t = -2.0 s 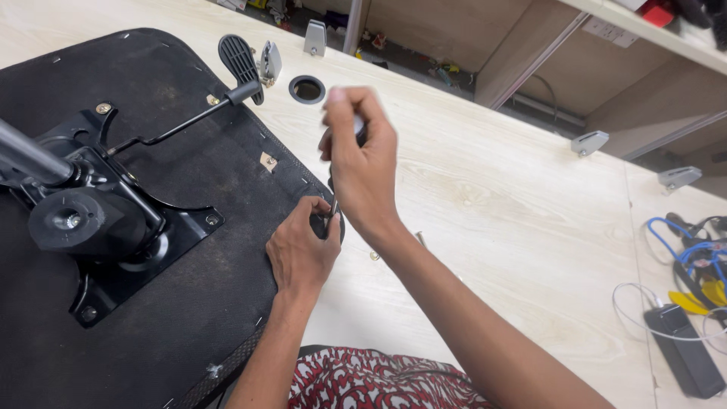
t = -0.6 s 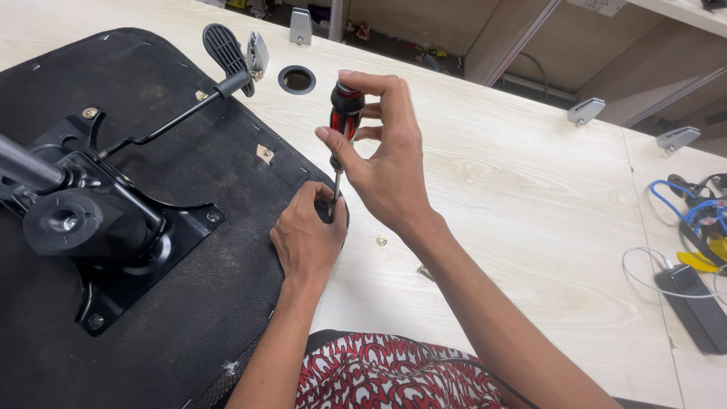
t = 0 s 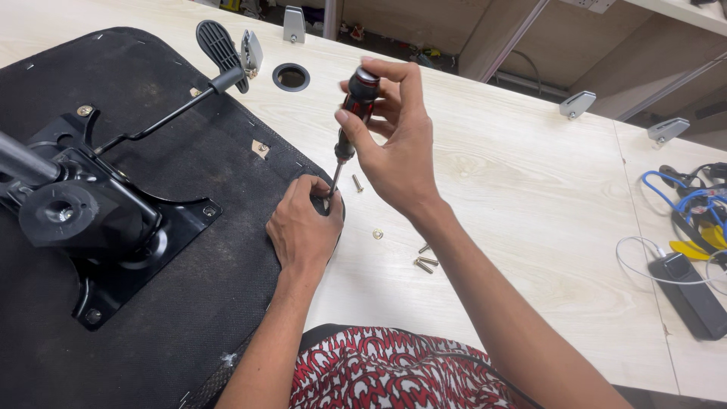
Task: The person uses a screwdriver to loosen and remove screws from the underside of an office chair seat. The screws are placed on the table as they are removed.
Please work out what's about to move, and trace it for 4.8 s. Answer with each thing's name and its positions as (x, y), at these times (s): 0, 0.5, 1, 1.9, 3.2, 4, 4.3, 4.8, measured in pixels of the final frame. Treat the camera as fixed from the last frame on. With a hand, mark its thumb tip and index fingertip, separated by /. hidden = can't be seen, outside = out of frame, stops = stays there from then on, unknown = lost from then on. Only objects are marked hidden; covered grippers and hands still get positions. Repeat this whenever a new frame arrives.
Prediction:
red and black screwdriver: (352, 123) (345, 128) (344, 130) (349, 131) (351, 133) (348, 138) (343, 143) (347, 138)
right hand: (334, 116)/(362, 69) (324, 117)/(346, 77) (325, 120)/(338, 81) (323, 127)/(341, 85) (342, 131)/(352, 86) (324, 142)/(351, 101) (330, 139)/(344, 112) (337, 141)/(349, 99)

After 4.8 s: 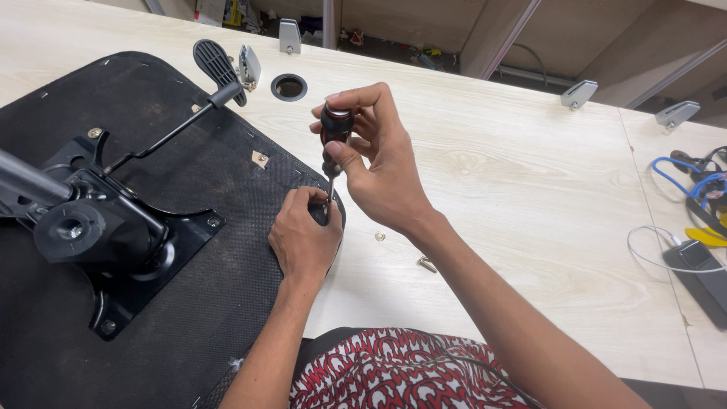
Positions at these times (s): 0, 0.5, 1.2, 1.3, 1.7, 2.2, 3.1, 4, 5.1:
right hand: (325, 149)/(332, 106) (335, 144)/(331, 96) (327, 145)/(333, 92) (316, 146)/(336, 92) (321, 142)/(328, 88) (317, 149)/(324, 95) (328, 132)/(330, 87) (327, 135)/(330, 91) (335, 135)/(325, 108)

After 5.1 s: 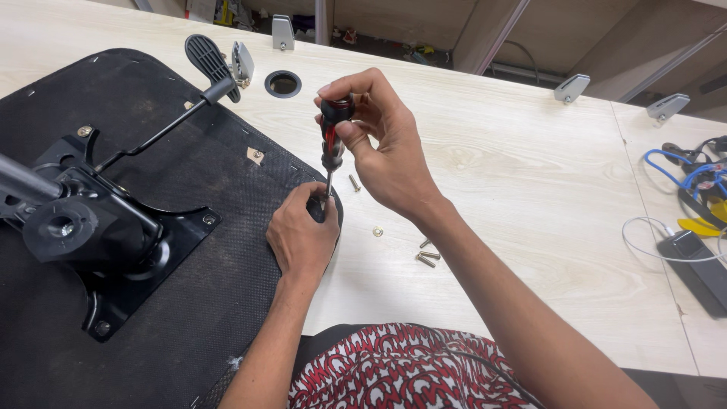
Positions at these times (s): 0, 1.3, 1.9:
left hand: (328, 203)/(322, 192) (330, 205)/(323, 191) (338, 185)/(333, 183)
right hand: (334, 128)/(324, 101) (314, 138)/(324, 94) (312, 142)/(323, 92)

